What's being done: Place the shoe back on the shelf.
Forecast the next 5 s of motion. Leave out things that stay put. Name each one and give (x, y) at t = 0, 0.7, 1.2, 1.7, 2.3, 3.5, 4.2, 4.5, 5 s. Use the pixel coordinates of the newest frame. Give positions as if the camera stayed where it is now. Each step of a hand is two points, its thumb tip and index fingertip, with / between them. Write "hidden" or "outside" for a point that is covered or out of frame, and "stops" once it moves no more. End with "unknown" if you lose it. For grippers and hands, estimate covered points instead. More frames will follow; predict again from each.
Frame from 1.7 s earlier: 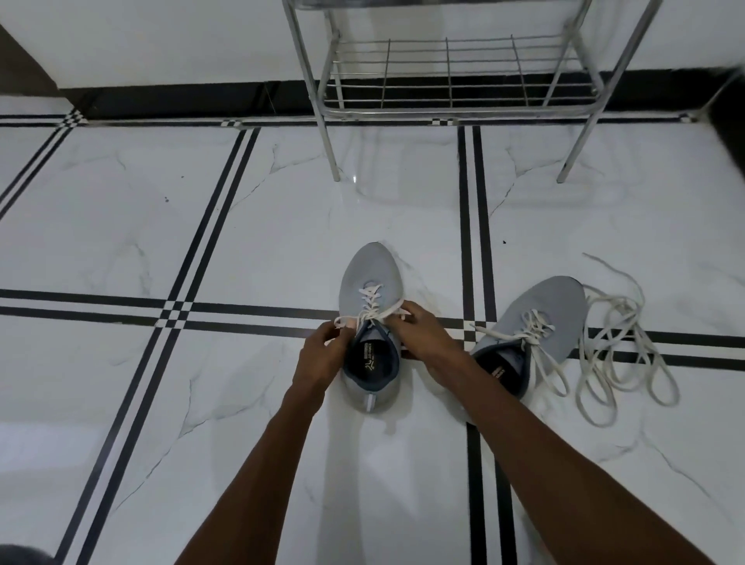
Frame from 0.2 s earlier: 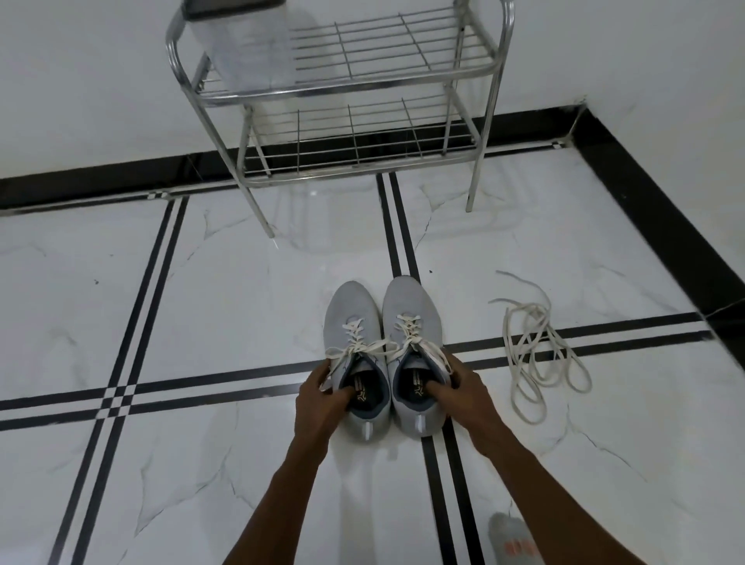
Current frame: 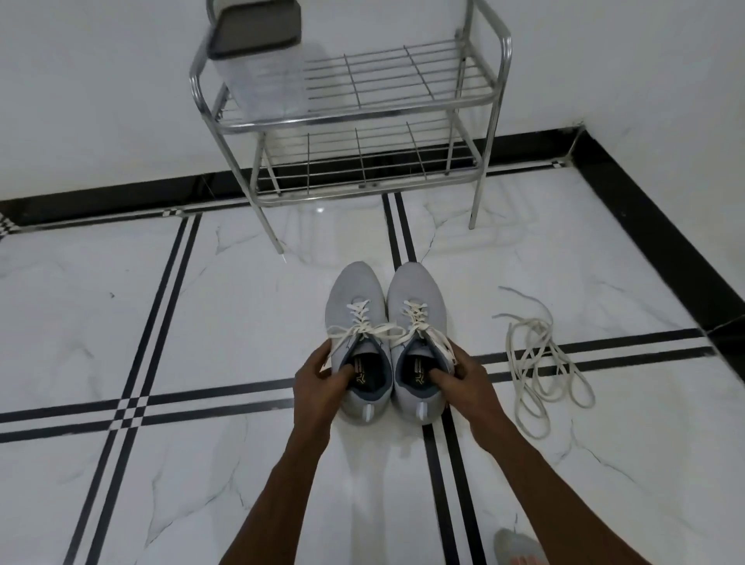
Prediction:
grey sneaker with white laces: (360, 341) (340, 161) (369, 76) (374, 63) stops
grey sneaker with white laces: (418, 340) (426, 152) (440, 56) stops
dark brown container lid: (255, 28) (255, 28) (255, 28) (255, 28) (259, 29) (371, 250) (387, 324) (388, 324) (390, 319)
clear plastic container: (265, 82) (265, 82) (265, 82) (265, 82) (270, 80) (373, 288) (388, 341) stops
left hand: (351, 368)/(338, 338) (320, 194)/(294, 151) (353, 44)/(352, 58) (350, 17)/(368, 41) (229, 21)/(210, 40) (343, 274)/(333, 278) (372, 336)/(356, 335) (371, 322)/(363, 335) (372, 316)/(371, 329)
right hand: (430, 375)/(429, 340) (449, 196)/(458, 150) (464, 12)/(464, 33) outside/(469, 23) (279, 18)/(297, 37) (402, 279)/(414, 280) (408, 335)/(423, 328) (410, 325)/(422, 317) (409, 324)/(423, 315)

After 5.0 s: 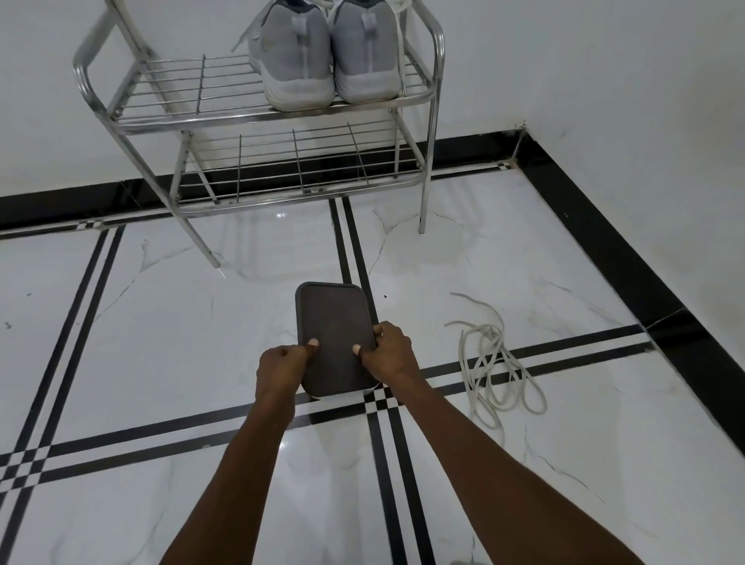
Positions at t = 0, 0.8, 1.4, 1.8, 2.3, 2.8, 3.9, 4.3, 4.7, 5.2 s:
dark brown container lid: (336, 338) (331, 343) (257, 342) (250, 393) (264, 397) (269, 397) (268, 396) (266, 396) (250, 376) (329, 344)
bundle of loose white shoelaces: (494, 365) (494, 365) (494, 365) (494, 365) (490, 375) (434, 390) (322, 357) (328, 365) (327, 372) hidden
left hand: (312, 338)/(311, 353) (300, 348)/(309, 361) (225, 369)/(240, 360) (218, 411)/(231, 414) (245, 417)/(242, 426) (250, 420)/(239, 427) (247, 420)/(240, 421) (241, 419)/(235, 417) (213, 405)/(214, 397) (281, 353)/(282, 349)
right hand: (354, 345)/(370, 333) (369, 347)/(369, 340) (393, 335)/(389, 337) (409, 368)/(417, 352) (451, 379)/(476, 341) (432, 367)/(428, 356) (342, 373)/(337, 378) (340, 326)/(332, 322) (306, 327)/(309, 326) (358, 333)/(361, 324)

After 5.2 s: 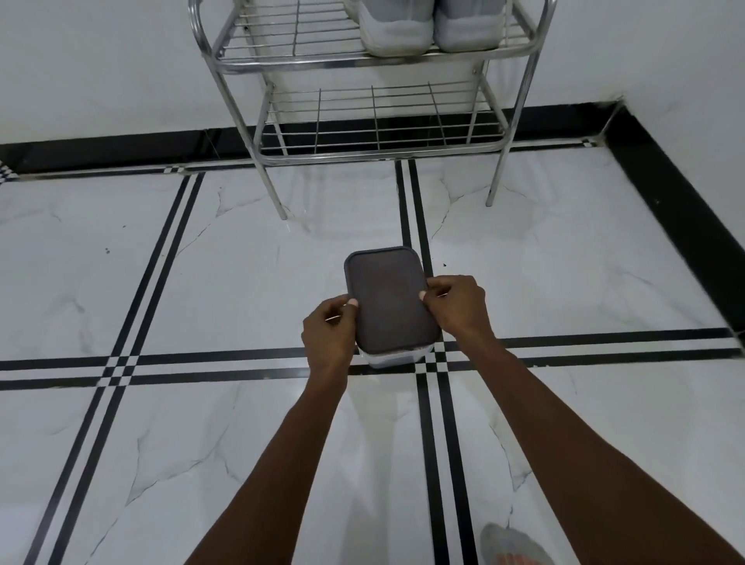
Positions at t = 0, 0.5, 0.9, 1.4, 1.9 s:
dark brown container lid: (391, 299) (391, 308) (389, 308) (350, 220) (284, 17)
clear plastic container: (395, 331) (393, 333) (391, 333) (349, 246) (287, 55)
left hand: (349, 299)/(348, 296) (351, 308)/(350, 304) (351, 312)/(348, 309) (302, 220)/(301, 215) (227, 23)/(236, 23)
right hand: (423, 291)/(425, 283) (420, 302)/(426, 290) (415, 305)/(424, 299) (389, 221)/(394, 214) (330, 6)/(333, 3)

